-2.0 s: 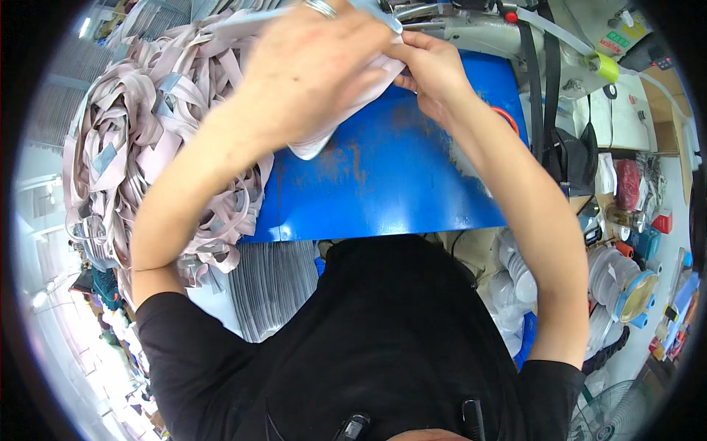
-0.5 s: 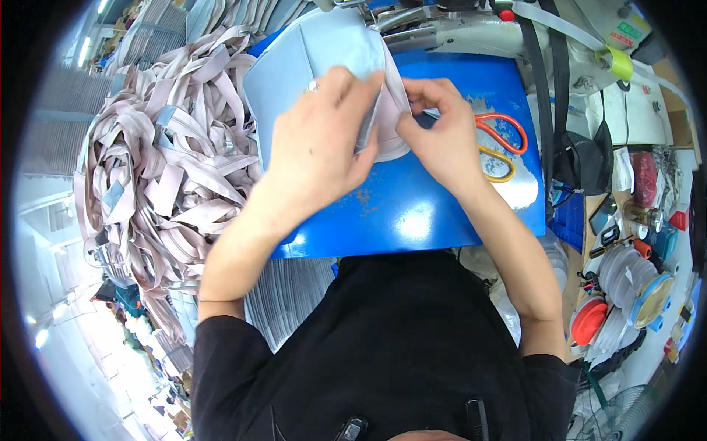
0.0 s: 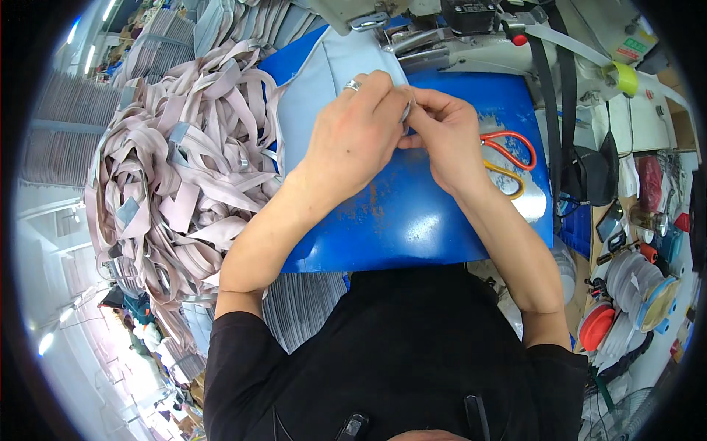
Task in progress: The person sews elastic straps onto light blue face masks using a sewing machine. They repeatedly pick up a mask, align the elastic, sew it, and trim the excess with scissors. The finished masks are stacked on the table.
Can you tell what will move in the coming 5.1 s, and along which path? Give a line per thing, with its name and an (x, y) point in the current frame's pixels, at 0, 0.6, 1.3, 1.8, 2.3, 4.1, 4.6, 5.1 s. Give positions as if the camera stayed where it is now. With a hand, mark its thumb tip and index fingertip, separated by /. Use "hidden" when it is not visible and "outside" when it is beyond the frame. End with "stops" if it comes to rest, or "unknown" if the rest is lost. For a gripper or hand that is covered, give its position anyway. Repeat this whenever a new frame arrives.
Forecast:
light blue and pink fabric pouch: (326, 94) (328, 87) (334, 112) (322, 127) (341, 146) (335, 77) (324, 89) (317, 94)
left hand: (394, 123)/(407, 98) (362, 129)/(355, 90) (313, 94)/(352, 67) (323, 87)/(345, 64) (386, 95)/(388, 73) (310, 103)/(343, 52) (301, 93)/(336, 71) (323, 89)/(321, 68)
right hand: (404, 103)/(391, 95) (380, 66)/(384, 64) (388, 90)/(379, 74) (388, 75)/(385, 67) (395, 84)/(395, 69) (378, 67)/(379, 65) (389, 88)/(390, 75) (384, 71)/(384, 66)

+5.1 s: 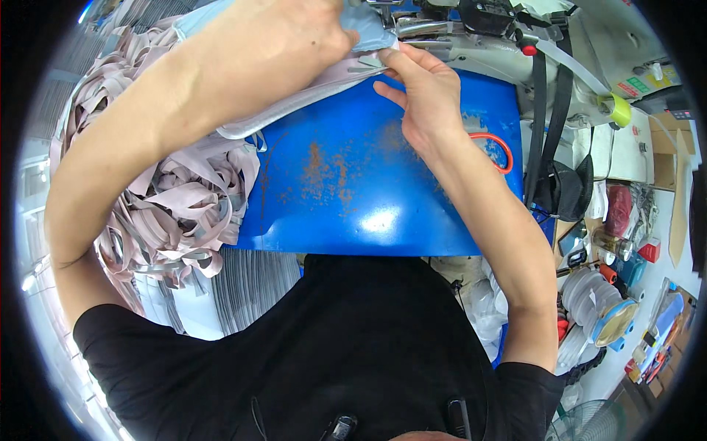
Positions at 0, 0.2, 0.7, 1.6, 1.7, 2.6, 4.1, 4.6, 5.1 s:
light blue and pink fabric pouch: (309, 61) (249, 54) (295, 88) (280, 76) (273, 63) (296, 48) (269, 102) (343, 127) (332, 131)
left hand: (320, 55)/(321, 34) (330, 63)/(365, 36) (384, 78)/(384, 61) (382, 99)/(408, 78) (379, 83)/(405, 66) (332, 69)/(382, 56) (370, 67)/(380, 45) (384, 84)/(383, 52) (260, 128)/(260, 107)
right hand: (383, 51)/(383, 48) (387, 51)/(384, 46) (392, 62)/(387, 51) (397, 81)/(381, 77) (393, 67)/(379, 61) (387, 74)/(387, 64) (387, 51)/(386, 49) (398, 84)/(400, 77) (408, 86)/(388, 73)

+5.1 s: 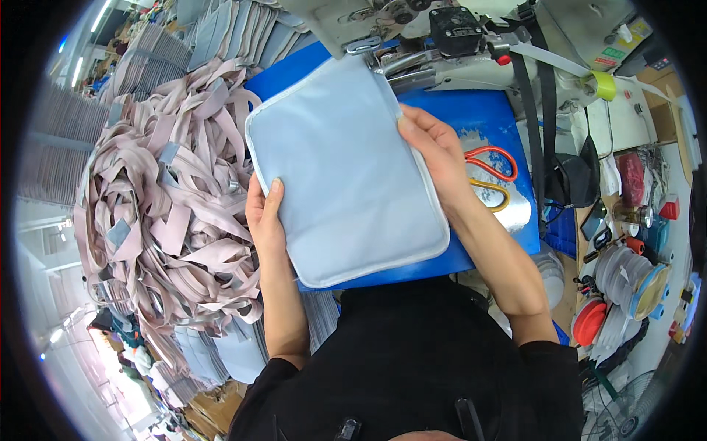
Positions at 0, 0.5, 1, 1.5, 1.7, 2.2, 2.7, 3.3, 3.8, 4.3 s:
light blue and pink fabric pouch: (345, 174) (327, 152) (331, 153) (316, 133) (308, 112) (304, 97) (302, 140) (313, 137) (303, 108) outside
red and yellow handled scissors: (477, 172) (477, 172) (477, 172) (477, 172) (477, 172) (477, 172) (477, 172) (413, 177) (400, 145) (440, 176)
left hand: (278, 181)/(274, 160) (255, 152)/(256, 136) (274, 179)/(260, 153) (262, 166)/(254, 143) (256, 137)/(248, 117) (259, 122)/(254, 104) (291, 188)/(275, 172) (292, 181)/(282, 165) (285, 142)/(267, 129) outside
right hand: (403, 121)/(383, 111) (494, 67)/(471, 67) (407, 134)/(405, 122) (402, 114)/(383, 98) (399, 93)/(384, 83) unknown

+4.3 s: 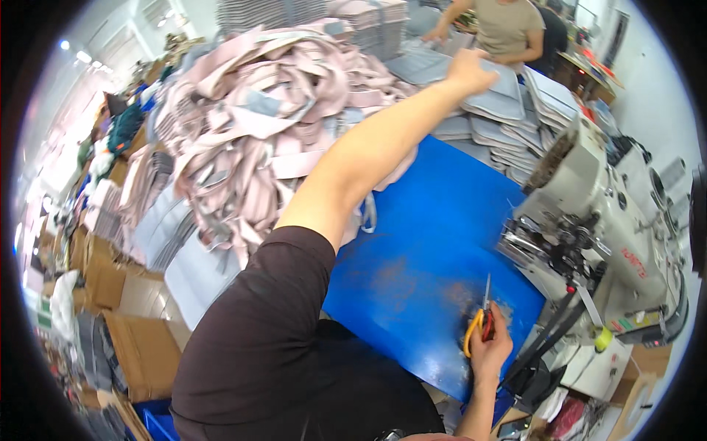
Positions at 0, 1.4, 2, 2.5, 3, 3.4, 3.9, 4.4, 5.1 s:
light blue and pink fabric pouch: (492, 94) hidden (472, 86) hidden hidden hidden hidden hidden hidden
red and yellow handled scissors: (483, 318) hidden (480, 313) (480, 313) (485, 315) (484, 307) (443, 312) (353, 40) (295, 2)
pink zipper strip: hidden (389, 110) (393, 203) (393, 267) (412, 258) stops
stack of grey-blue fabric panels: (271, 13) (271, 13) (271, 13) hidden hidden hidden outside outside (265, 12)
left hand: (494, 74)/(480, 56) (384, 133)/(387, 114) (266, 47)/(275, 17) (221, 53)/(225, 42) (208, 103)/(215, 75) (288, 205)/(320, 179) outside unknown
right hand: (475, 324)/(495, 305) (420, 119)/(396, 105) unknown

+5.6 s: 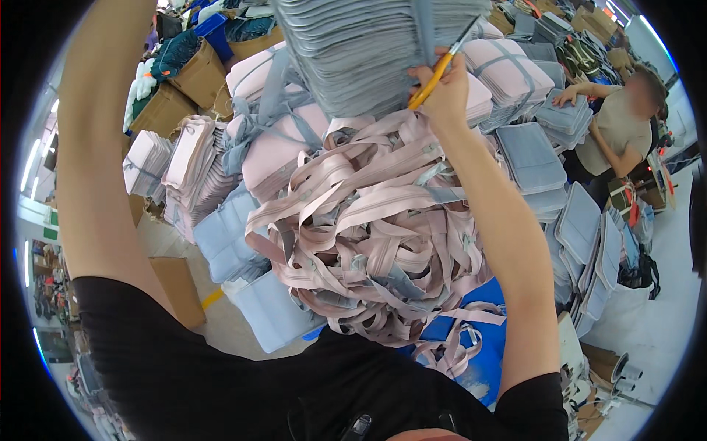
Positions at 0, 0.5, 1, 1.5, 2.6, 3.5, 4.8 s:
red and yellow handled scissors: (442, 66) (449, 64) (481, 129) (445, 114) (374, 180) (485, 333) (487, 337)
stack of grey-blue fabric panels: (370, 55) (356, 47) (396, 21) (371, 34) stops
blue fabric tie strip: (424, 33) (399, 47) outside (409, 74) outside outside outside
right hand: (422, 66)/(439, 51) (419, 68)/(435, 49) (470, 123)/(471, 103) (441, 113)/(441, 90) (364, 158)/(350, 161) (477, 334)/(499, 328) unknown

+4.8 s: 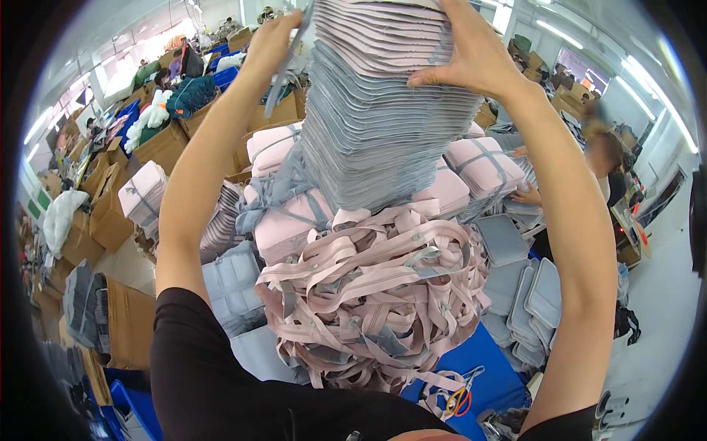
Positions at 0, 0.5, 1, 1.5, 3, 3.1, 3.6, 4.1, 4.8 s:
red and yellow handled scissors: (461, 395) (461, 395) (461, 395) (461, 395) (461, 395) (461, 395) (461, 395) (461, 395) (462, 422)
pink zipper strip: (440, 391) (440, 391) (440, 391) (440, 391) (440, 391) (440, 391) (440, 391) (411, 434) outside
stack of pink fabric panels: (381, 35) (385, 33) (410, 22) (411, 10) hidden hidden hidden hidden hidden
left hand: (300, 24)/(300, 19) (344, 70)/(350, 58) (370, 33)/(369, 28) (395, 21)/outside (271, 58)/(265, 47) (288, 147)/(278, 117) outside outside outside
right hand: (421, 79)/outside (411, 70)/outside (408, 45)/outside (435, 1)/outside (514, 333)/(519, 320) (477, 364)/(482, 353) (410, 439)/(423, 434) (425, 433)/(430, 427) (448, 433)/(453, 432)

